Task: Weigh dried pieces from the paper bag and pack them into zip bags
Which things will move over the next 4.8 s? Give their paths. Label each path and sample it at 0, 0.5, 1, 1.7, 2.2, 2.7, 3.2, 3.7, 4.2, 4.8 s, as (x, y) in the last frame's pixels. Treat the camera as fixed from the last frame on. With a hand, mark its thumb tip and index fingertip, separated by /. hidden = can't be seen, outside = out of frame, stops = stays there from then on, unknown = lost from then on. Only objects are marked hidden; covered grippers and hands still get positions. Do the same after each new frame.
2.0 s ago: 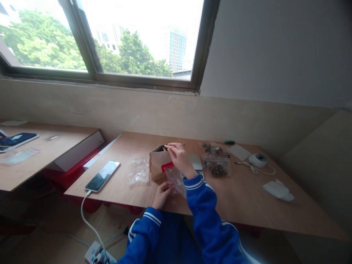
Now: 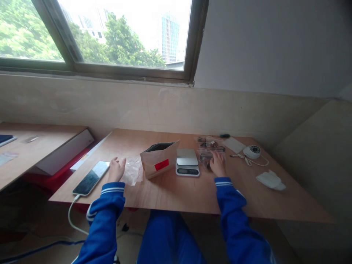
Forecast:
clear zip bag: (212, 160) (217, 162) (178, 190) (166, 192) (182, 194) (175, 186) (171, 182) (171, 183) (170, 181) (171, 179)
dried tan piece: hidden hidden hidden hidden hidden hidden hidden (177, 183) (180, 179) (172, 143)
left hand: (123, 159)/(118, 158) (137, 167)/(136, 162) (175, 193)/(178, 196) (175, 194)/(176, 200) (174, 202)/(177, 197) (177, 194)/(176, 183) (175, 189)/(174, 181) (175, 189)/(173, 183) (173, 188)/(172, 183) (172, 185)/(170, 182)
right hand: (213, 160)/(209, 152) (223, 162)/(222, 163) (183, 184)/(181, 186) (177, 187)/(177, 191) (188, 177)/(187, 178) (184, 179)/(184, 174) (179, 184)/(174, 179) (181, 187)/(175, 179) (181, 185)/(179, 175) (174, 150)/(173, 137)

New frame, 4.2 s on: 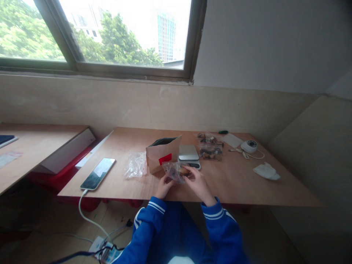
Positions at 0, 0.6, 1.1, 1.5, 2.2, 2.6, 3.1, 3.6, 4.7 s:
dried tan piece: (184, 171) (177, 136) (166, 138) (166, 134) hidden hidden hidden hidden hidden
dried brown piece: hidden hidden hidden hidden hidden hidden hidden (179, 169) (195, 156)
right hand: (185, 176)/(182, 167) (179, 142)/(177, 131) (171, 141)/(164, 130) (169, 138)/(164, 128) (181, 147)/(176, 141) (181, 173)/(176, 167) (177, 176)/(173, 168) (181, 170)/(179, 164) (199, 156)/(197, 153)

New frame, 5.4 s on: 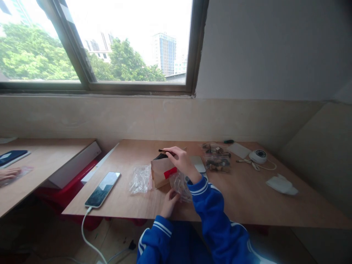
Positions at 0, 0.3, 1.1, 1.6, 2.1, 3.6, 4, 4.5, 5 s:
dried brown piece: hidden hidden hidden hidden hidden hidden (192, 194) (196, 189) (190, 153)
right hand: (168, 152)/(164, 151) (179, 157)/(172, 155) (184, 187)/(181, 184) (190, 156)/(187, 155) (194, 166)/(189, 163) (184, 192)/(183, 188) (183, 197)/(182, 187) (189, 191)/(189, 185) (192, 153)/(190, 147)

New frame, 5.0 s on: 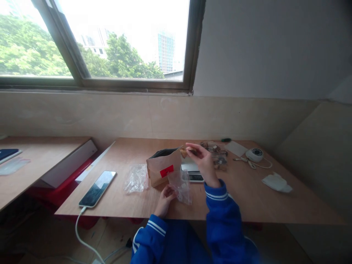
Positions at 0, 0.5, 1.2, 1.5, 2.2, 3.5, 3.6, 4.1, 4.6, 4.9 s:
clear zip bag: (180, 186) (180, 187) (183, 191) (194, 191) (151, 210) (136, 179) stops
clear zip bag: (218, 161) (218, 161) (218, 161) (218, 161) (215, 162) (197, 192) (191, 195) (181, 216) (177, 212) (194, 199)
dried brown piece: (186, 152) (168, 151) hidden hidden hidden hidden hidden hidden hidden hidden
left hand: (177, 193)/(175, 189) (177, 193)/(174, 190) (180, 197)/(177, 192) (185, 206)/(183, 196) (144, 215)/(146, 212) (163, 195)/(169, 193) (170, 199)/(179, 199) (180, 204)/(177, 209) (181, 204)/(178, 213) (185, 210)/(183, 220)
right hand: (188, 152)/(186, 146) (165, 151)/(166, 148) (187, 181)/(188, 178) (203, 174)/(202, 177) (213, 173)/(213, 167) (209, 195)/(206, 194) (202, 196)/(198, 195) (195, 196)/(193, 194) (180, 209)/(180, 217) (204, 190)/(206, 196)

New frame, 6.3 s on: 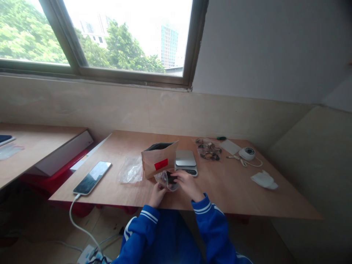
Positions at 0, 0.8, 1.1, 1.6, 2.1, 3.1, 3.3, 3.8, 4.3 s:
dried dark piece: (171, 178) (155, 145) (156, 147) (158, 148) hidden hidden hidden hidden hidden
dried brown piece: hidden hidden hidden hidden hidden hidden (175, 179) (176, 177) (176, 152)
right hand: (176, 180)/(169, 176) (164, 149)/(157, 147) (167, 152)/(160, 148) (163, 147)/(159, 145) (175, 173)/(170, 172) (171, 180)/(170, 177) (170, 182)/(167, 179) (177, 177)/(179, 173) (178, 152)/(179, 149)

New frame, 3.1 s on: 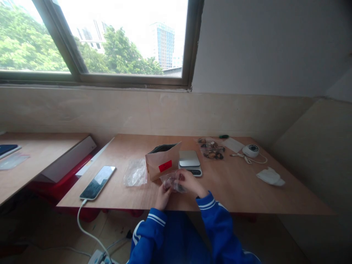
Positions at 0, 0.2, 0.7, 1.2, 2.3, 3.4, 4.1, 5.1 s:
clear zip bag: (173, 182) (173, 183) (174, 179) (175, 179) (177, 180) (180, 184) (178, 180) (180, 180)
dried brown piece: hidden (180, 180) (181, 178) (179, 153) hidden hidden hidden hidden
right hand: (176, 181)/(175, 178) (175, 183)/(172, 180) (182, 178)/(184, 175) (182, 154)/(183, 150) (184, 183)/(181, 184) (177, 183)/(179, 180) (196, 168)/(196, 167) (186, 163)/(187, 157)

